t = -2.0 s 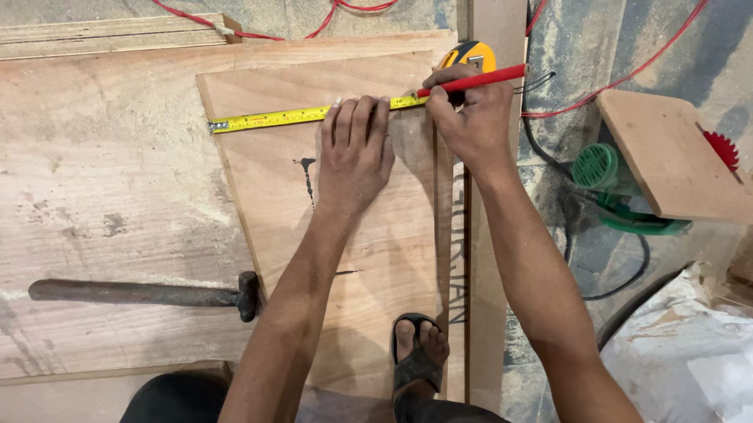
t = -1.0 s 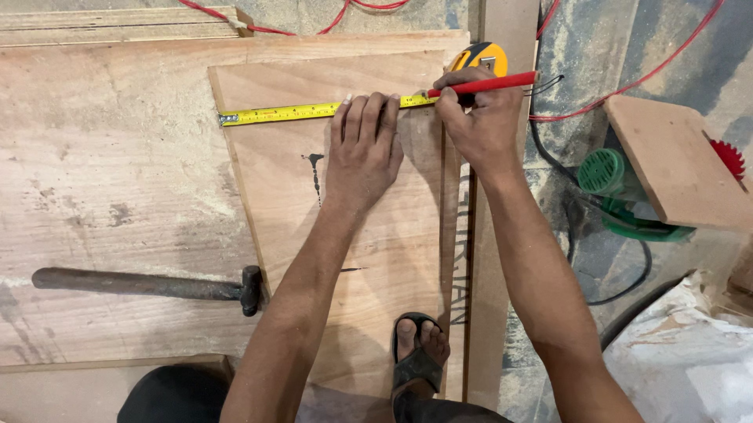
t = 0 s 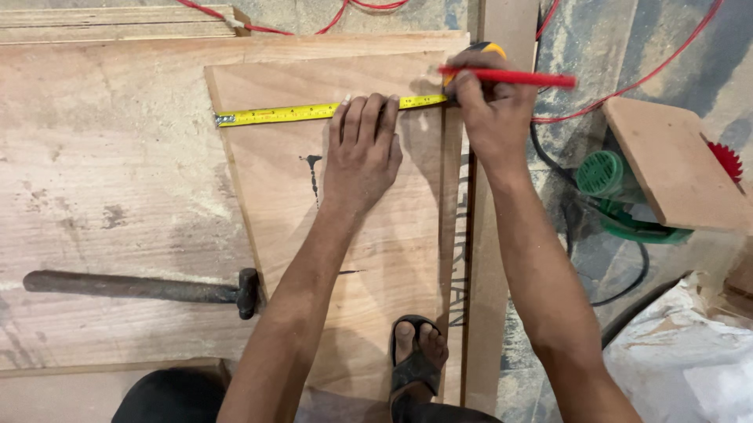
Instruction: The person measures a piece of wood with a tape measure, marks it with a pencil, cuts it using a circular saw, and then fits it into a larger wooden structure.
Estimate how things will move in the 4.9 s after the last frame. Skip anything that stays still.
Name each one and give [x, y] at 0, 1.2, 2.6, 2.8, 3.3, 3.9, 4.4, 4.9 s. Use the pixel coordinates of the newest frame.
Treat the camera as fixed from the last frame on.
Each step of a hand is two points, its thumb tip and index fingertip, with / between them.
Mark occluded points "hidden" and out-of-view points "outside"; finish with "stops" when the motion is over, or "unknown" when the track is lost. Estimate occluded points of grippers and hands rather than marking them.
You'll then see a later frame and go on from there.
yellow tape measure: [478, 61] [536, 394] hidden hidden [148, 348] stops
red pencil: [508, 76] [561, 388] [252, 370] stops
light plywood board: [353, 241] [353, 241] [353, 241] [353, 241] [387, 257] [383, 257] [383, 267] [373, 274]
left hand: [393, 139]/[391, 97] [217, 362]/[182, 359] outside [280, 415]/[273, 408] outside/[320, 421] outside/[334, 409] [346, 416]/[338, 406] outside/[337, 416]
right hand: [459, 68]/[454, 59] [523, 371]/[552, 377] [403, 407]/[406, 403] [412, 414]/[417, 403] outside/[455, 413] outside/[462, 410] [456, 411]/[459, 399] [457, 415]/[463, 396]

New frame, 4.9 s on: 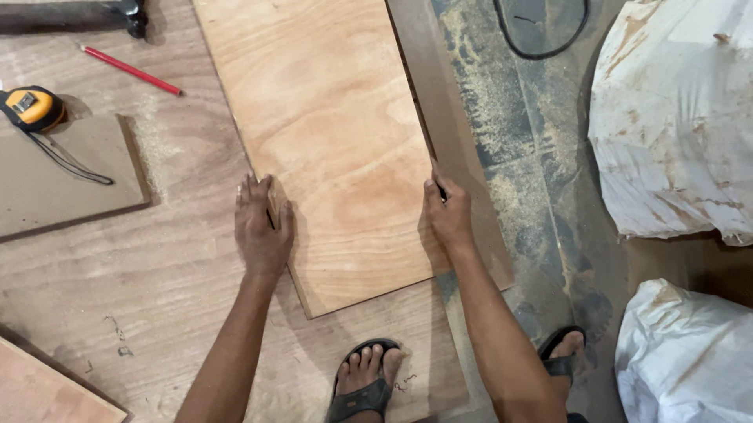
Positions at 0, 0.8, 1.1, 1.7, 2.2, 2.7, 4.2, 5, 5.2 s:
light plywood board: [324, 129] [336, 167] [330, 160] [321, 129] [324, 130] [321, 111] [327, 160] stops
long brown MDF strip: [449, 129] [449, 129] [449, 129] [449, 129] [450, 130] [445, 134] [373, 133] [378, 132] [381, 135]
left hand: [285, 201]/[268, 175] [280, 199]/[262, 173] [279, 197]/[261, 173] [278, 194]/[262, 171] [297, 190]/[274, 162] [389, 180]/[385, 146] [361, 172]/[345, 136] stops
right hand: [428, 179]/[431, 163] [423, 179]/[426, 159] [423, 179]/[423, 159] [422, 177]/[418, 169] [473, 223]/[501, 206] [488, 227]/[494, 232] [428, 268]/[427, 266] [428, 257]/[428, 250] [439, 270]/[444, 256]

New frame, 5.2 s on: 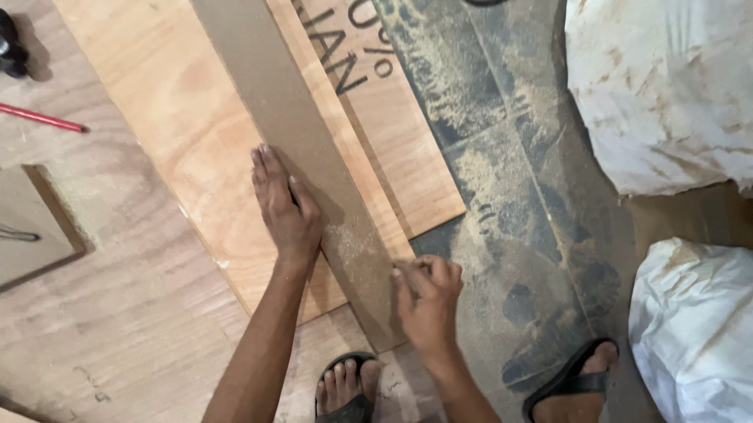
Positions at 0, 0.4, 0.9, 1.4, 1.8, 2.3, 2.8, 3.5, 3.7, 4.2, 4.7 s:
long brown MDF strip: [294, 141] [338, 206] [341, 201] [342, 203] [342, 206] [356, 223] [319, 157] outside outside outside outside
left hand: [291, 179]/[266, 145] [291, 179]/[271, 142] [297, 175]/[277, 140] [299, 177]/[280, 145] [301, 177]/[279, 145] [326, 163]/[302, 133] [327, 156]/[297, 119] outside outside outside outside
right hand: [398, 276]/[403, 259] [407, 293]/[409, 277] [403, 282]/[408, 274] [408, 282]/[410, 278] [409, 285]/[411, 280] [406, 282]/[413, 279] [414, 290]/[420, 283] outside outside outside outside

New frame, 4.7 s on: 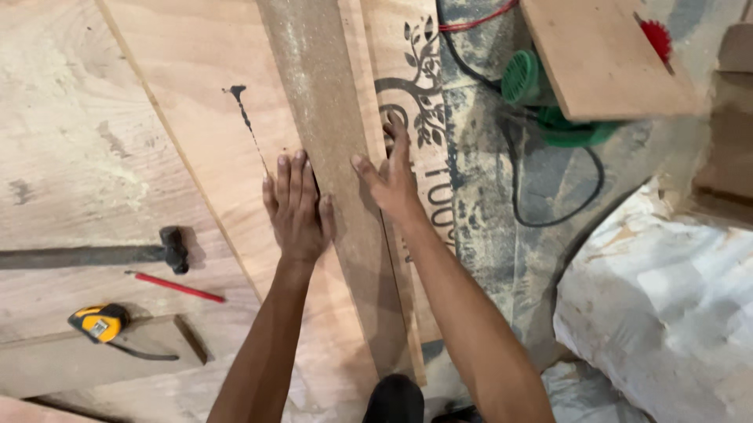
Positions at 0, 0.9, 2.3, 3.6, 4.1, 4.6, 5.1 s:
long brown MDF strip: [339, 165] [332, 160] [408, 417] stops
green circular saw with wooden base: [582, 73] [582, 73] outside outside outside [466, 421] [465, 414]
left hand: [324, 195]/[306, 163] [376, 233]/[365, 203] unknown
right hand: [355, 155]/[395, 112] [559, 156]/[536, 138] outside outside outside outside outside

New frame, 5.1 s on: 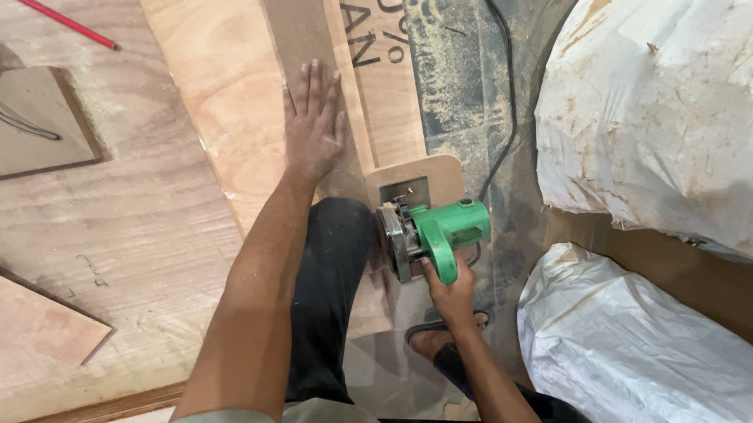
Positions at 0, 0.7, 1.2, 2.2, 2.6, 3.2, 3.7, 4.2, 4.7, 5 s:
green circular saw with wooden base: [427, 227] [423, 197] [420, 181] [447, 252] [462, 259] [441, 258] [431, 252] [429, 231] [423, 198] [422, 185]
right hand: [425, 260]/[434, 264] [420, 226]/[427, 227] [418, 209]/[424, 207] [453, 279]/[465, 271] [467, 290]/[476, 283] [443, 294]/[450, 287] [429, 291]/[439, 284] [426, 268]/[436, 271] [420, 232]/[428, 235] [418, 216]/[427, 215]

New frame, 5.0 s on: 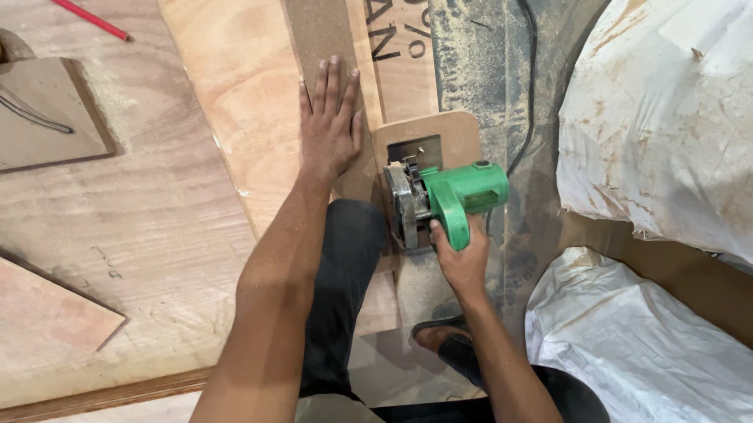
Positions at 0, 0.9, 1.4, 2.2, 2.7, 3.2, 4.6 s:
green circular saw with wooden base: [440, 190] [437, 176] [433, 133] [433, 115] [431, 106] [427, 76] outside
left hand: [358, 113]/[353, 69] [358, 115]/[352, 69] [360, 113]/[353, 70] [340, 9]/outside outside outside outside
right hand: [435, 222]/[443, 221] [431, 206]/[437, 206] [428, 162]/[435, 164] [423, 143]/[435, 143] [424, 141]/[435, 140] [419, 105]/[427, 111] outside

